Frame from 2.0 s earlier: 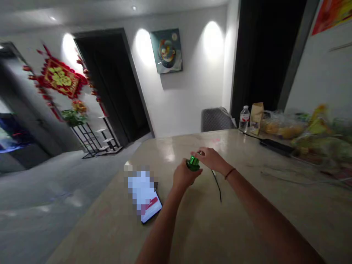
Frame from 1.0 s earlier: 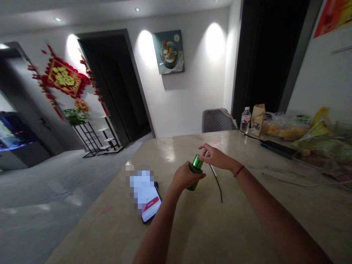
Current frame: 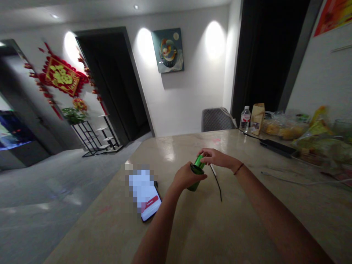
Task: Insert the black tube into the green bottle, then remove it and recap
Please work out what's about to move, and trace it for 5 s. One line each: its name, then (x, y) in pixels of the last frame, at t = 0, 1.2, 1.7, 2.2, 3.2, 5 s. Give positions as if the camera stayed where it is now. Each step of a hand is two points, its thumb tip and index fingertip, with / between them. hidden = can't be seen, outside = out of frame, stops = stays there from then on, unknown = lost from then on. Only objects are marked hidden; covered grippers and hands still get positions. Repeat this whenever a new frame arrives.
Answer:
small dark green bottle: (195, 176) (196, 178) (195, 178) (195, 177) (189, 160) (195, 167)
shiny green bottle cap: (200, 160) (203, 157) (215, 158) (216, 158) (219, 159) (219, 159)
left hand: (205, 177)/(195, 171) (208, 179)/(197, 172) (207, 179)/(196, 172) (205, 176)/(195, 171) (186, 151)/(184, 148) (178, 161)/(190, 161)
right hand: (201, 161)/(198, 158) (205, 157)/(205, 156) (215, 162)/(213, 156) unknown

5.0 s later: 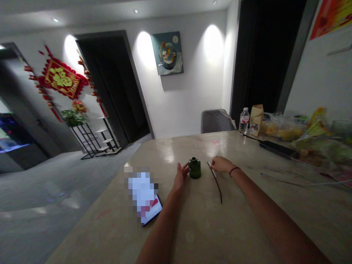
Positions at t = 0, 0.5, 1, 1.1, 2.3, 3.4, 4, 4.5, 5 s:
long thin black tube: (217, 183) (217, 183) (217, 183) (217, 183) (217, 183) (217, 179) (207, 140) stops
short white stick: (213, 171) (209, 169) (199, 150) (195, 149) hidden hidden hidden hidden hidden
left hand: (178, 163)/(190, 163) (196, 174)/(189, 163) stops
right hand: (211, 168)/(213, 169) (215, 176)/(217, 177) (201, 144)/(198, 142) (197, 145)/(195, 141) (200, 152)/(199, 156) (208, 166)/(204, 164) (215, 133)/(215, 133) stops

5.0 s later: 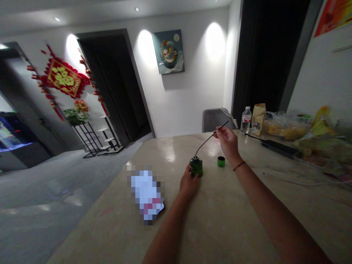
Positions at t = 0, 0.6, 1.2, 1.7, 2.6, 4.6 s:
small dark green bottle: (196, 167) (196, 168) (196, 168) (197, 167) (195, 154) hidden
long thin black tube: (210, 138) (197, 150) (198, 146) (199, 147) (200, 138) hidden
left hand: (197, 175)/(190, 163) (197, 175)/(190, 163) (193, 177)/(191, 162) (189, 181)/(190, 164) (190, 181)/(189, 168) (192, 177)/(189, 169)
right hand: (217, 131)/(217, 130) (197, 149)/(196, 148) (198, 160)/(195, 155) (198, 178)/(193, 164) (194, 163)/(195, 154) unknown

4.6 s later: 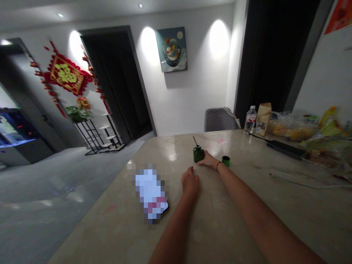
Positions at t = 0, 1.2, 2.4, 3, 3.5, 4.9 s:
left hand: (195, 177)/(193, 168) (196, 176)/(193, 168) (196, 178)/(193, 169) (190, 175)/(187, 161) (192, 175)/(192, 169) (194, 175)/(194, 177)

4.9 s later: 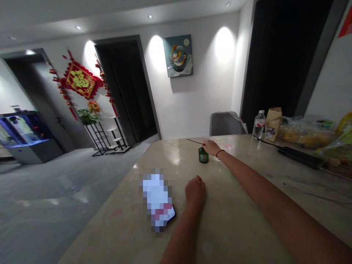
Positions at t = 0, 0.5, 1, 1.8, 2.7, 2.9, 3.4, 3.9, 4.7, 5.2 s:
small dark green bottle: (203, 155) (203, 155) (203, 155) (203, 155) (203, 155) (203, 155) (203, 155) (203, 155) (204, 157) (203, 175)
shiny green bottle cap: (235, 167) (235, 167) (235, 167) (235, 167) hidden hidden (223, 155) (205, 140) (204, 145) (203, 162)
long thin black tube: (197, 142) (198, 141) (198, 140) (209, 123) (234, 176) (229, 184) stops
short white stick: hidden hidden hidden (207, 139) (233, 181) stops
left hand: (201, 180)/(200, 183) (201, 181)/(201, 183) (201, 180)/(201, 183) (201, 180)/(201, 182) (200, 180)/(200, 182) (201, 180)/(200, 182) (200, 180)/(200, 183) (200, 182)/(201, 183) (200, 183)/(202, 183) (208, 183)/(199, 172)
right hand: (204, 146)/(202, 149) (203, 145)/(205, 145) (203, 148)/(204, 142) (211, 130)/(213, 131) (225, 174)/(222, 169) (225, 172)/(225, 167) (225, 158)/(221, 154) (200, 142)/(204, 138) (201, 150)/(203, 145) (203, 168)/(201, 164)

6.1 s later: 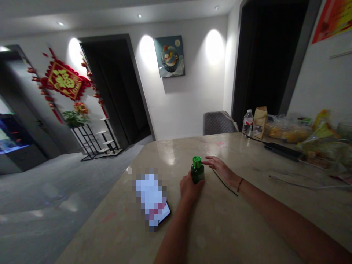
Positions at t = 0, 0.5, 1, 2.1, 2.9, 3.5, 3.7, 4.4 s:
small dark green bottle: (197, 173) (200, 167) stops
long thin black tube: (222, 180) (222, 180) (219, 178) (216, 172) stops
left hand: (202, 181)/(193, 172) (198, 176)/(195, 178) (204, 178)/(201, 178) (200, 171)/(193, 180) (183, 167)/(187, 181) (194, 173)/(194, 183) stops
right hand: (210, 159)/(206, 160) (218, 169)/(221, 166) (216, 173)/(215, 172) (206, 170)/(219, 172) (207, 165)/(214, 179) (215, 159)/(217, 168) (212, 164)/(216, 173) (211, 164)/(218, 172)

